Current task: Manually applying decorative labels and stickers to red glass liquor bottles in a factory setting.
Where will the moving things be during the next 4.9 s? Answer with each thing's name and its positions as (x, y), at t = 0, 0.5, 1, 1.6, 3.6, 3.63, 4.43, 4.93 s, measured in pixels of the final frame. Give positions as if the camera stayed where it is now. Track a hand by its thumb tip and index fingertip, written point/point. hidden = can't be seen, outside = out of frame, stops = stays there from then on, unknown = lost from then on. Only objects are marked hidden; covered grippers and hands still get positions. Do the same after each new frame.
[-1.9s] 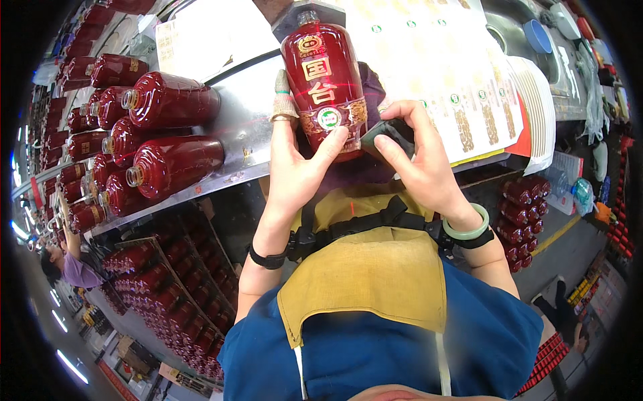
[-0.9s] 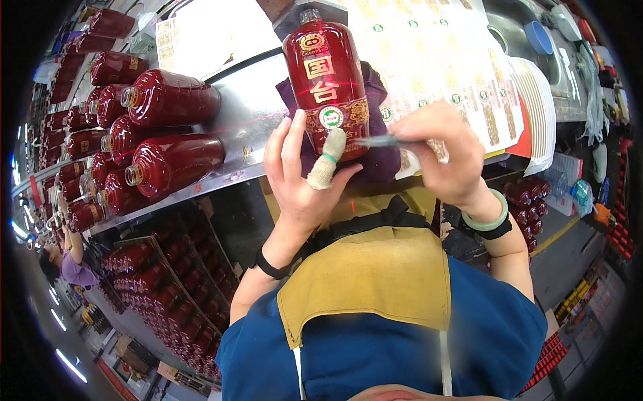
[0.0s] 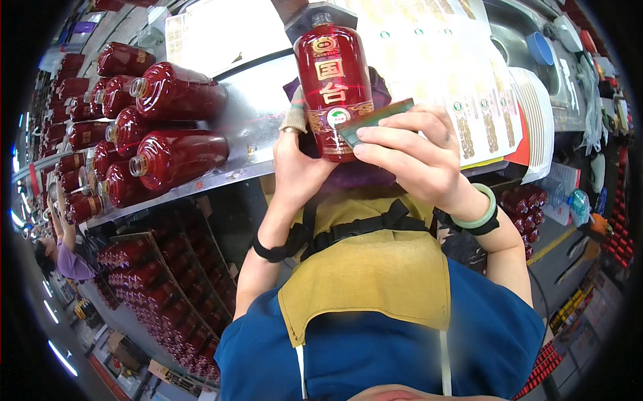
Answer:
dark green scraper card: (374, 122) (349, 191) (393, 121) (363, 126) (328, 131) (326, 167) (319, 99) (358, 44)
left hand: (350, 148)/(307, 96) (345, 150)/(306, 95) (326, 112)/(299, 79) (313, 111)/(304, 83) (347, 160)/(295, 111) (348, 160)/(296, 111) (338, 157)/(302, 105) (337, 154)/(303, 98)
right hand: (378, 169)/(364, 155) (377, 185)/(371, 177) (399, 115)/(400, 92) (361, 117)/(365, 99) (362, 140)/(345, 138) (356, 173)/(337, 174) (332, 106)/(324, 88) (378, 54)/(366, 46)

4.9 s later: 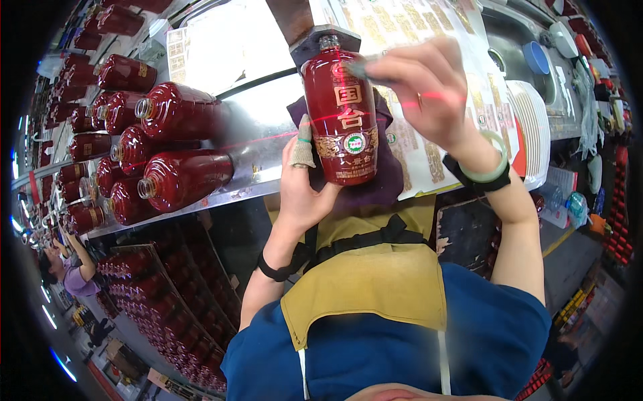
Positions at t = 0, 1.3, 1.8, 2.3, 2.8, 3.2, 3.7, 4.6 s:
dark green scraper card: (362, 70) (387, 119) (343, 207) (336, 183) (328, 156) (324, 130) (354, 127) (354, 183)
left hand: (339, 174)/(306, 120) (359, 171)/(346, 141) (356, 169)/(309, 119) (353, 168)/(305, 119) (344, 174)/(301, 121) (357, 166)/(302, 109) (361, 172)/(305, 116) (349, 171)/(313, 117)
right hand: (380, 79)/(370, 73) (410, 121)/(410, 107) (376, 204)/(358, 200) (372, 206)/(351, 195) (357, 174)/(346, 165) (356, 149)/(343, 142) (367, 129)/(358, 117) (378, 195)/(365, 199)

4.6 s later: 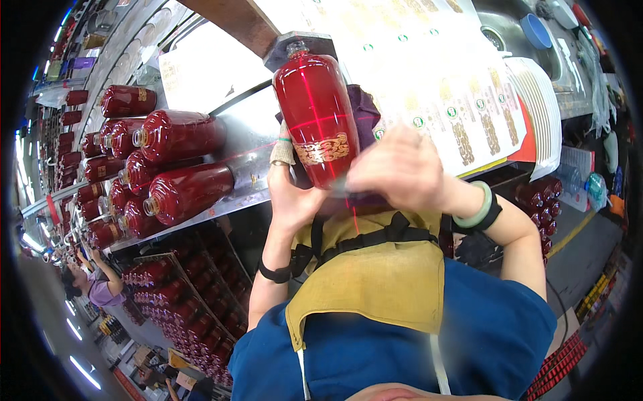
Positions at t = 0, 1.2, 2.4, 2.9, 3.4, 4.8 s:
dark green scraper card: (340, 185) (390, 98) (407, 116) (428, 123) (379, 183) (371, 101)
left hand: (340, 173)/(300, 123) (342, 163)/(343, 131) (266, 85)/(230, 89) (260, 86)/(246, 91) (237, 93)/(238, 72) (309, 104)/(292, 80)
right hand: (367, 196)/(351, 201) (389, 96)/(395, 80) (411, 99)/(400, 83) (392, 122)/(402, 107) (343, 199)/(341, 165) (328, 107)/(339, 63)

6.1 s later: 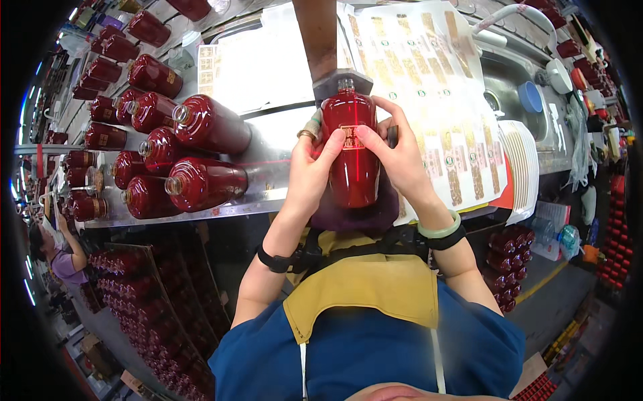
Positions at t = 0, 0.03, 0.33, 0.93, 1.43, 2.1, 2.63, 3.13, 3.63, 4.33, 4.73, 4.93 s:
dark green scraper card: (392, 136) (392, 136) (394, 132) (393, 142) (376, 179) (376, 177) (417, 136) (393, 126) (378, 109) (354, 86) (335, 76) (342, 168)
right hand: (356, 134)/(371, 103) (357, 134)/(372, 103) (358, 129)/(371, 99) (388, 126)/(388, 102) (375, 159)/(376, 150) (373, 160)/(376, 150) (423, 120)/(415, 111) (398, 109)/(385, 95) (356, 139)/(346, 123) (366, 114)/(360, 103) (354, 101)/(347, 87) (365, 182)/(351, 182)

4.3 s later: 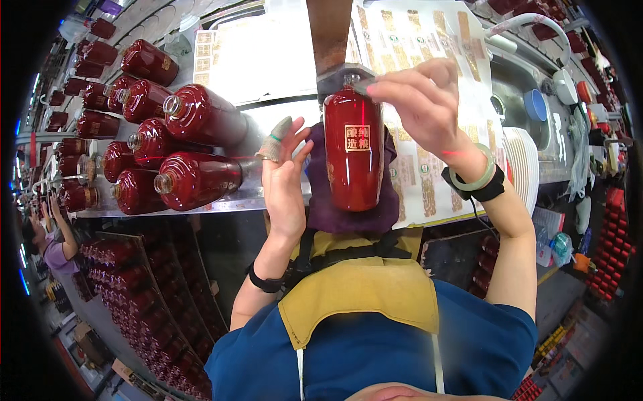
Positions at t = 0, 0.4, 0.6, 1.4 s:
dark green scraper card: (364, 86) (344, 75) (345, 174) (424, 97)
left hand: (288, 161)/(283, 119) (292, 155)/(294, 120) (288, 157)/(292, 123) (382, 187)/(373, 133)
right hand: (374, 118)/(369, 106) (362, 103)/(357, 88) (368, 189)/(354, 190) (424, 91)/(432, 77)

